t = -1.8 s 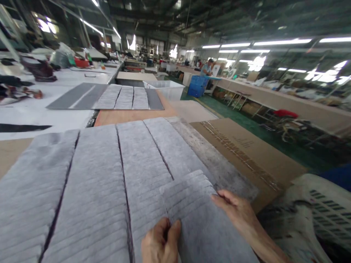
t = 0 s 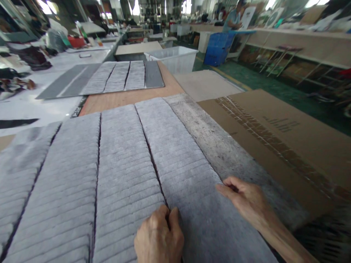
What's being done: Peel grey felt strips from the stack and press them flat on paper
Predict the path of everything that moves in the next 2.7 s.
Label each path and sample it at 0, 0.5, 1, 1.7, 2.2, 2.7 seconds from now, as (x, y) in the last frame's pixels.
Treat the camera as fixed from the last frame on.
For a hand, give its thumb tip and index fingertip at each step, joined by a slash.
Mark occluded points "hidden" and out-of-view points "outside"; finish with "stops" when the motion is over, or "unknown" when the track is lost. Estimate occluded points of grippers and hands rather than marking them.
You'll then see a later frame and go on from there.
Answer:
fanned batch of grey felt strips: (207, 212) (205, 220) (204, 222) (204, 222) hidden hidden
left hand: (169, 209)/(170, 224) (170, 213)/(167, 218) (150, 262)/(152, 243) outside unknown
right hand: (217, 184)/(225, 193) (218, 185)/(225, 189) (218, 214)/(214, 197) unknown

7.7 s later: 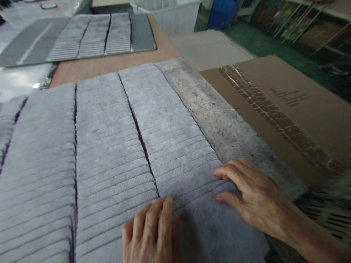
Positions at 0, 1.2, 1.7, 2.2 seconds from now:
small bunch of grey felt strips: (217, 230) (216, 222) (215, 219) (215, 218)
left hand: (166, 215)/(169, 199) (159, 195)/(161, 202) unknown
right hand: (221, 188)/(219, 180) (221, 192)/(226, 185) (223, 186)/(222, 169) (223, 177)/(233, 184)

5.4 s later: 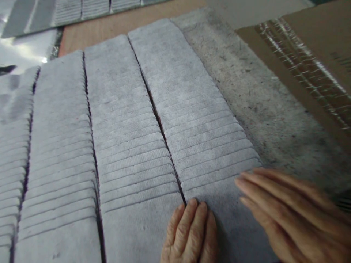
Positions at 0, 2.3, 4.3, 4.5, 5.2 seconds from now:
left hand: (209, 237)/(214, 217) outside unknown

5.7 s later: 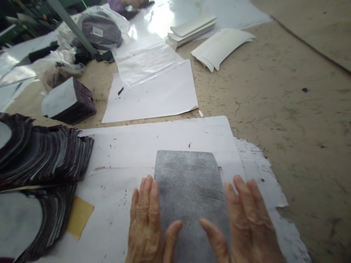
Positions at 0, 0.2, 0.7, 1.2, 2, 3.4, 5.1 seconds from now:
stack of grey felt strips with maroon backing: (191, 212) (187, 212) (185, 213) (187, 216) (186, 215) (187, 219) (186, 209)
left hand: (172, 213)/(157, 186) (178, 224)/(170, 194) (157, 206)/(157, 194) (157, 204)/(151, 217) (155, 206)/(153, 208) (159, 202)/(152, 210) (156, 199)/(147, 210)
right hand: (202, 212)/(219, 185) (195, 217)/(196, 191) (206, 213)/(206, 196) (213, 213)/(216, 218) (213, 209)/(217, 213) (222, 216)/(226, 226) (216, 210)/(225, 221)

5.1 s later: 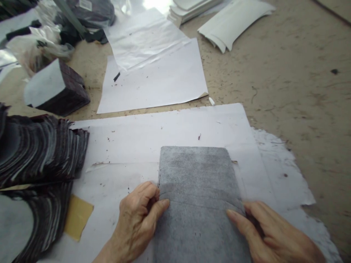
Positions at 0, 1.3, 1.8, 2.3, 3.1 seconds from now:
stack of grey felt strips with maroon backing: (199, 208) (197, 204) (192, 204) (188, 204) (189, 202)
left hand: (162, 197)/(153, 209) (161, 198)/(154, 203) (159, 194)/(148, 208) (156, 196)/(147, 210) (155, 198)/(154, 187)

